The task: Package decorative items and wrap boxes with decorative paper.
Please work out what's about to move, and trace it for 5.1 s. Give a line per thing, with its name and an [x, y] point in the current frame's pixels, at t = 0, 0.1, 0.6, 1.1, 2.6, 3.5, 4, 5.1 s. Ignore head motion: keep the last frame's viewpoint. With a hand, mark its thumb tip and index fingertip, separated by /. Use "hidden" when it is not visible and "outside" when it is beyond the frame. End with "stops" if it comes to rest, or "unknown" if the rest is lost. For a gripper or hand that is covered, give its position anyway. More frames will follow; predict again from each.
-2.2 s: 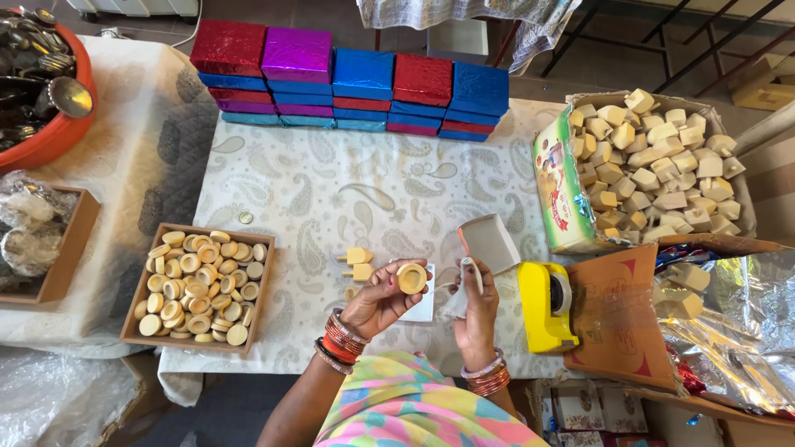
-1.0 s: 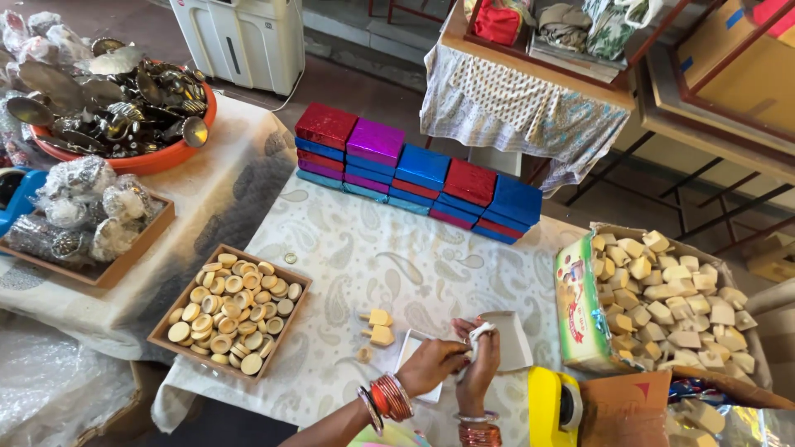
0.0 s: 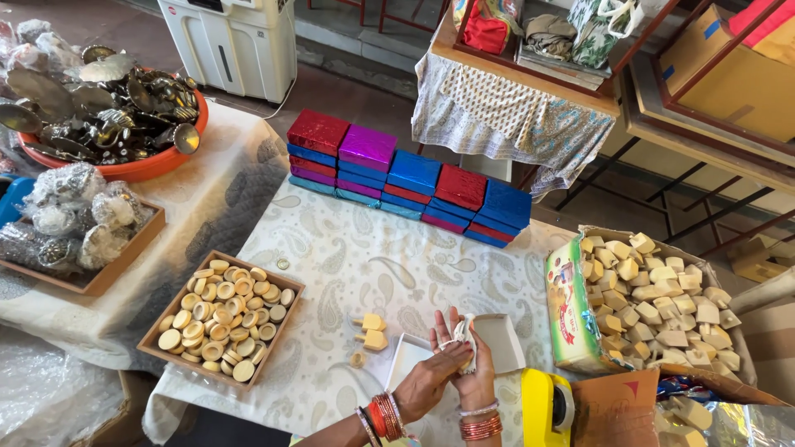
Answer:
round wooden cap: hidden hidden [470, 368] [456, 363] [416, 334] [415, 338] [414, 340] [438, 344]
small white wiping cloth: [465, 340] [465, 338] [454, 334] [467, 341] [445, 333] [423, 350] [450, 335] [426, 331]
left hand: [449, 370]/[468, 350] [452, 369]/[465, 345] [448, 376]/[470, 359] [452, 375]/[468, 360] [404, 327]/[417, 322] [408, 329]/[405, 335] [413, 341]/[412, 319] [432, 353]/[432, 336]
right hand: [473, 325]/[464, 317] [478, 324]/[466, 318] [466, 322]/[456, 317] [474, 341]/[467, 330] [474, 319]/[446, 309] [439, 347]/[433, 339] [455, 348]/[461, 327] [446, 337]/[431, 332]

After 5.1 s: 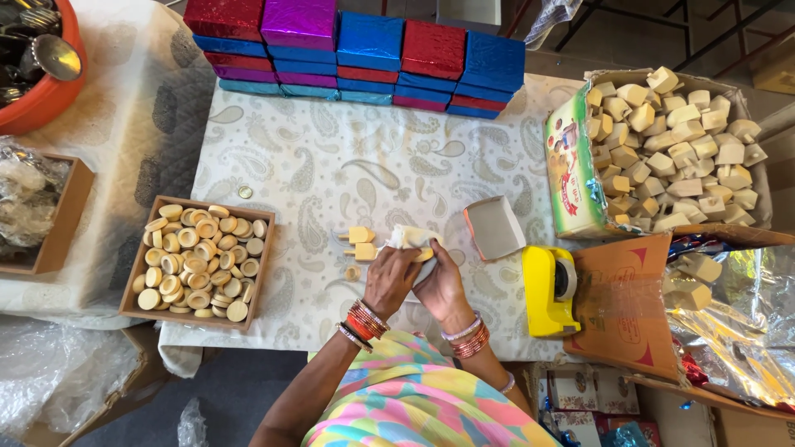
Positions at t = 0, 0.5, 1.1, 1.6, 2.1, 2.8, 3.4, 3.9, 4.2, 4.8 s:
small white wiping cloth: [412, 238] [420, 233] [418, 240] [430, 222] [426, 225] [436, 225] [429, 224] [429, 225] [416, 243] [413, 238]
right hand: [434, 241]/[418, 238] [442, 242]/[424, 235] [420, 260]/[415, 229] [442, 244]/[431, 256] [447, 228]/[430, 225] [452, 233]/[433, 227] [444, 231]/[428, 228] [446, 239]/[428, 240] [417, 258]/[419, 228] [411, 257]/[419, 225]

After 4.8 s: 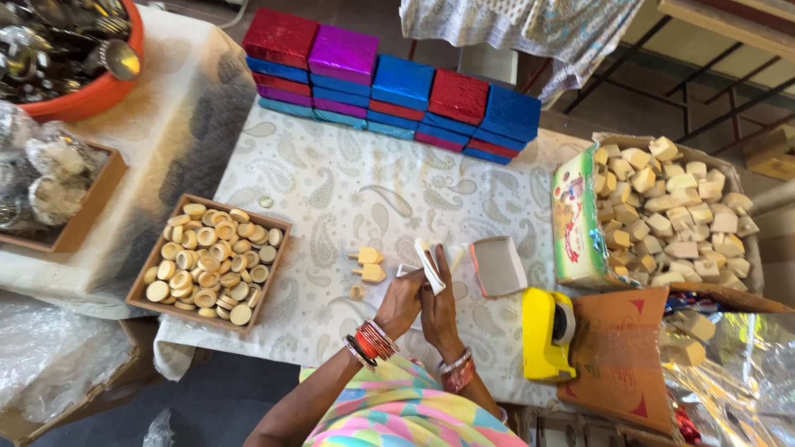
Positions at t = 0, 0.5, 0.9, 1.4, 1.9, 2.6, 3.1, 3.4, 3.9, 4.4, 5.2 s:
left hand: [426, 290]/[434, 277] [424, 287]/[430, 275] [426, 284]/[433, 261] [434, 283]/[438, 265] [428, 281]/[427, 265] [432, 285]/[435, 264] [427, 281]/[429, 267] [429, 284]/[428, 270] [430, 291]/[427, 269] [423, 285]/[425, 274] [426, 283]/[433, 259]
right hand: [428, 282]/[437, 254] [428, 283]/[427, 256] [447, 270]/[435, 271] [456, 267]/[439, 264] [446, 268]/[427, 260] [453, 264]/[432, 259] [449, 260]/[427, 255] [442, 281]/[434, 286] [441, 280]/[430, 253] [427, 286]/[421, 262] [444, 271]/[425, 262]

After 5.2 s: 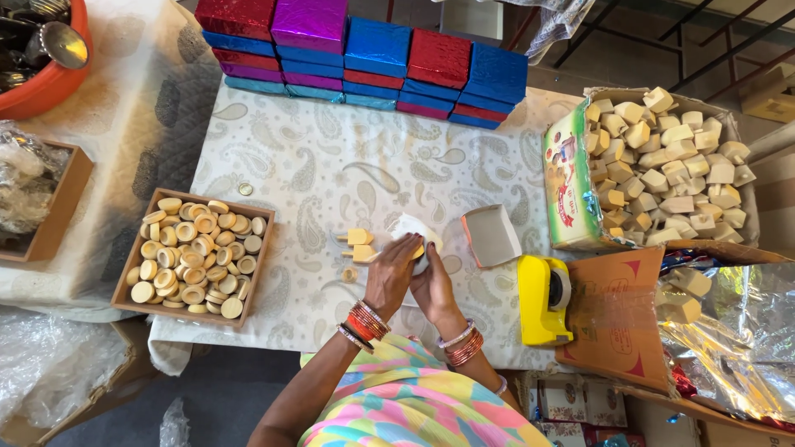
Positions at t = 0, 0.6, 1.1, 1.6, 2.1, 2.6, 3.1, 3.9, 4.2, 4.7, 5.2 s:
small white wiping cloth: [416, 233] [412, 243] [424, 239] [424, 241] [429, 243] [423, 249] [427, 263] [437, 242] [417, 247] [410, 244] [419, 236]
left hand: [413, 260]/[418, 236] [414, 259]/[406, 233] [420, 264]/[415, 240] [416, 261]/[418, 240] [398, 253]/[404, 228] [397, 254]/[405, 234] [410, 268]/[415, 245] [403, 253]/[409, 240] [412, 266]/[410, 259] [406, 264]/[406, 255] [411, 261]/[411, 251]
right hand: [432, 246]/[412, 239] [433, 247]/[414, 243] [425, 255]/[423, 229] [444, 245]/[428, 242] [433, 259]/[428, 235] [425, 273]/[414, 253] [428, 269]/[417, 258] [439, 257]/[439, 234] [422, 261]/[417, 236] [420, 255]/[417, 234] [437, 245]/[424, 237]

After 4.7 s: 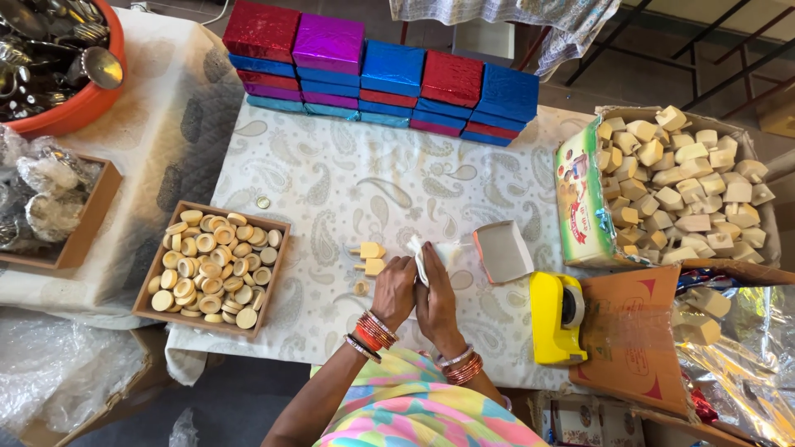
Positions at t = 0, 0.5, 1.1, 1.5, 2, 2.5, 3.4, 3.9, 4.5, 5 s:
round wooden cap: [424, 266] [428, 269] [427, 268] [426, 271] [414, 268] [399, 270] [422, 272] [420, 278] [423, 277] [426, 273]
small white wiping cloth: [421, 258] [430, 250] [422, 252] [425, 251] [446, 258] [454, 266] [441, 279] [439, 277] [456, 270] [436, 267]
left hand: [417, 278]/[417, 269] [422, 275]/[422, 266] [425, 275]/[423, 263] [424, 278]/[424, 267] [412, 265]/[413, 258] [397, 268]/[404, 253] [418, 280]/[431, 263] [413, 274]/[427, 274] [426, 284]/[429, 260] [427, 281]/[430, 271]
right hand: [431, 270]/[428, 248] [447, 260]/[436, 252] [442, 259]/[426, 254] [442, 271]/[433, 267] [461, 262]/[445, 252] [459, 276]/[443, 270] [440, 297]/[430, 276] [441, 302]/[430, 282] [451, 283]/[453, 259] [447, 275]/[432, 267]

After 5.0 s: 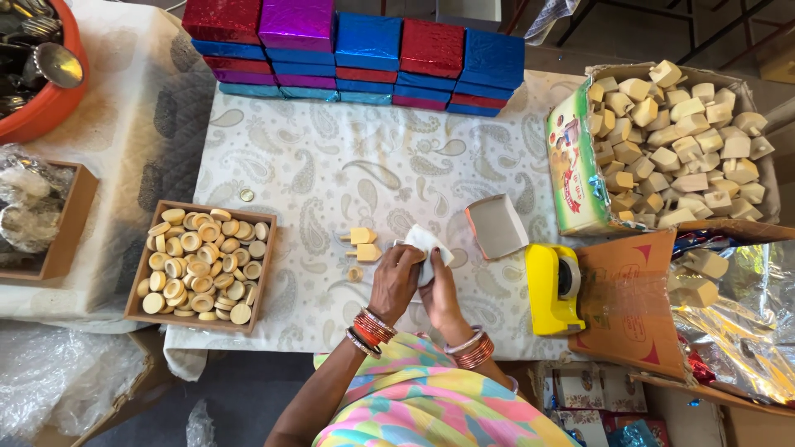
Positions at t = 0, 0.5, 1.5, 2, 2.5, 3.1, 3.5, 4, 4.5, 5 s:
small white wiping cloth: [426, 246] [420, 253] [433, 234] [435, 231] [436, 234] [430, 236] [433, 243] [416, 252] [418, 247] [425, 243]
left hand: [416, 261]/[418, 252] [415, 253]/[409, 242] [417, 262]/[425, 252] [422, 266]/[429, 252] [420, 262]/[428, 252] [406, 258]/[421, 242] [415, 259]/[416, 243] [400, 249]/[408, 244] [404, 255]/[413, 251] [410, 260]/[418, 259]
right hand: [437, 253]/[422, 246] [436, 249]/[419, 245] [438, 246]/[421, 253] [443, 245]/[427, 260] [435, 251]/[418, 247] [449, 244]/[429, 235] [442, 258]/[422, 247] [416, 269]/[415, 231] [416, 263]/[418, 224] [424, 259]/[424, 221]

